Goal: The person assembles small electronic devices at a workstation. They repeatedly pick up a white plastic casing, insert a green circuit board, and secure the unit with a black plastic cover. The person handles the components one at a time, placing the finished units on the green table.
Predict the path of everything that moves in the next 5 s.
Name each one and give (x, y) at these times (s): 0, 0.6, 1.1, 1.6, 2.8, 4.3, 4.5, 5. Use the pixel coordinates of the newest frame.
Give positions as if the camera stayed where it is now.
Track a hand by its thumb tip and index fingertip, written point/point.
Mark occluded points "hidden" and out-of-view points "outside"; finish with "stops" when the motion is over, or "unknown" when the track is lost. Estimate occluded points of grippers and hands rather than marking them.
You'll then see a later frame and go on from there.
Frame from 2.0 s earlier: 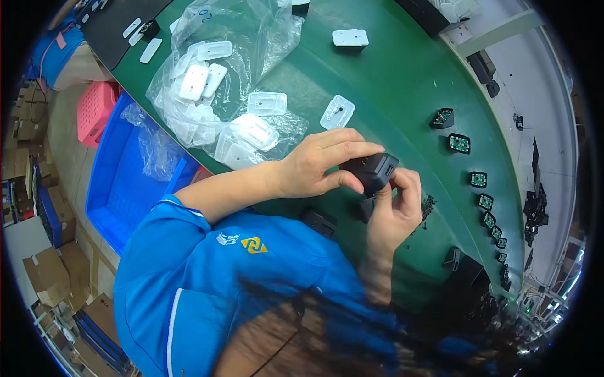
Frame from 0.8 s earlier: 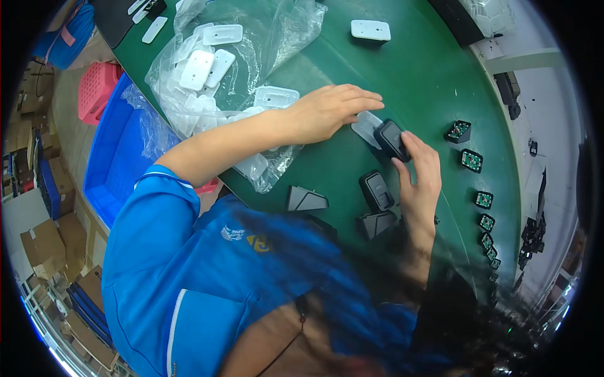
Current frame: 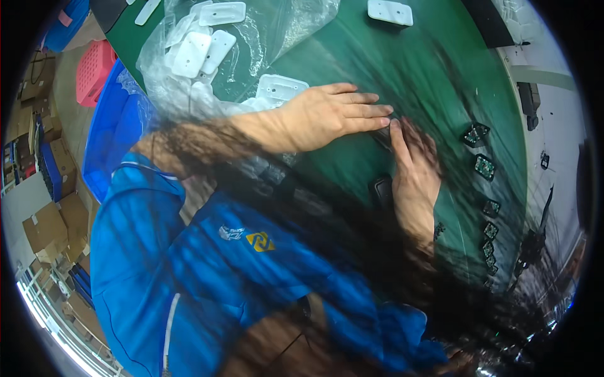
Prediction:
black plastic device housing: (385, 135) (390, 132) (386, 130) (402, 132) hidden (409, 69) stops
white plastic cover: (281, 89) (281, 89) (281, 89) (281, 89) (288, 96) (396, 218) (395, 202) (402, 207)
small black pin: hidden hidden hidden hidden hidden (401, 212) (395, 204) (392, 194)
left hand: (350, 124)/(387, 120) (349, 117)/(387, 118) (341, 118)/(383, 122) (376, 128)/(396, 111) (276, 101)/(282, 76) (386, 212)/(408, 205) (377, 206)/(394, 184) (387, 202)/(393, 196)
right hand: (404, 150)/(397, 123) (397, 148)/(401, 120) (395, 149)/(394, 124) (407, 135)/(410, 112) (447, 197)/(456, 183) (402, 220)/(408, 219) (394, 215)/(400, 215) (386, 202)/(392, 211)

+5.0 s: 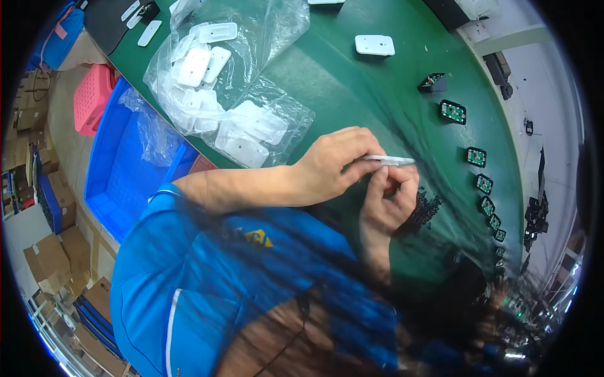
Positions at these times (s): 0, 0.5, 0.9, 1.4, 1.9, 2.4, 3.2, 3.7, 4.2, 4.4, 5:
white plastic cover: (389, 160) (382, 162) (378, 150) (352, 117) (354, 104) (359, 121) (390, 91) (404, 78) (401, 67) (399, 61) (399, 61)
black housing with circuit board: (432, 83) (432, 83) (432, 83) (433, 77) (404, 132) (377, 117) (378, 118) (387, 99) (394, 81) (397, 74) (397, 74)
small black pin: (380, 158) (376, 152) (373, 147) hidden hidden hidden hidden hidden hidden hidden hidden
left hand: (376, 160)/(380, 154) (372, 163)/(373, 158) (359, 135)/(363, 132) (353, 104)/(361, 100) (343, 132)/(351, 103) (342, 116)/(365, 101) (350, 130)/(367, 111) (395, 73)/(383, 77) (385, 68)/(377, 50) (335, 73)/(332, 67) (271, 130)/(287, 106)
right hand: (376, 165)/(383, 173) (376, 170)/(388, 162) (377, 155)/(385, 157) (428, 83)/(439, 64) (401, 144)/(417, 122) (388, 142)/(394, 114) (378, 135)/(381, 108) (468, 131)/(465, 124) (426, 197)/(432, 191) (423, 195)/(429, 189) (431, 193)/(433, 186)

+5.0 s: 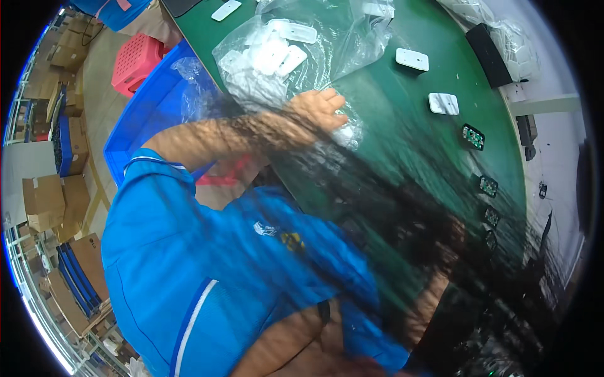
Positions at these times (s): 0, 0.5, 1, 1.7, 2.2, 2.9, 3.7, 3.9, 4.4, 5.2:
white plastic cover: (343, 130) (413, 186) (428, 194) (421, 188) (424, 194) (421, 201) (407, 159) (413, 154) (417, 161) hidden
black housing with circuit board: (473, 137) (473, 137) (473, 137) (473, 137) (473, 137) (473, 137) (470, 128) (456, 173) (447, 186) (416, 153)
small black pin: hidden (437, 198) (425, 195) (418, 194) (418, 196) (418, 198) (418, 177) (418, 172) (417, 161) hidden
left hand: (321, 135)/(341, 117) (406, 188)/(420, 180) (417, 197)/(427, 196) (415, 199)/(415, 188) (412, 197)/(419, 191) (412, 199)/(418, 196) (412, 151)/(422, 139) (403, 168)/(416, 138) (401, 155)/(423, 149) (381, 149)/(408, 147)
right hand: (445, 226)/(449, 219) (436, 204)/(441, 204) (426, 201)/(430, 201) (418, 202)/(424, 202) (412, 199)/(415, 206) (418, 205)/(425, 205) (466, 135)/(478, 123) (462, 172)/(468, 165) (440, 201)/(454, 185) (418, 173)/(421, 152)

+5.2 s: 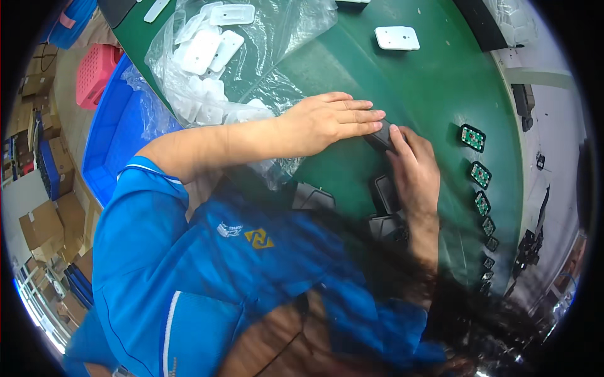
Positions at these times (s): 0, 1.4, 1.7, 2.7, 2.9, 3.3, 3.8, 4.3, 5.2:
black housing with circuit board: (382, 135) hidden hidden (424, 93) stops
white plastic cover: (232, 14) (232, 14) (232, 14) (366, 169) (389, 208) (393, 195) (403, 185) (403, 198) (390, 145)
small black pin: hidden hidden hidden (410, 192) (402, 199) (398, 199) (395, 187) (396, 193) (391, 138)
left hand: (344, 129)/(377, 124) (432, 83)/(414, 57) (315, 38)/(313, 34) (361, 167)/(379, 154) (390, 206)/(404, 199) (381, 204)/(402, 171) (385, 195)/(392, 184) (387, 194)/(389, 188) (392, 125)/(398, 122)
right hand: (392, 152)/(393, 129) (416, 211)/(420, 211) (425, 208)/(429, 208) (414, 200)/(419, 196) (404, 203)/(409, 202) (400, 206)/(407, 206) (397, 195)/(404, 197) (396, 201)/(417, 200) (457, 135)/(474, 125)

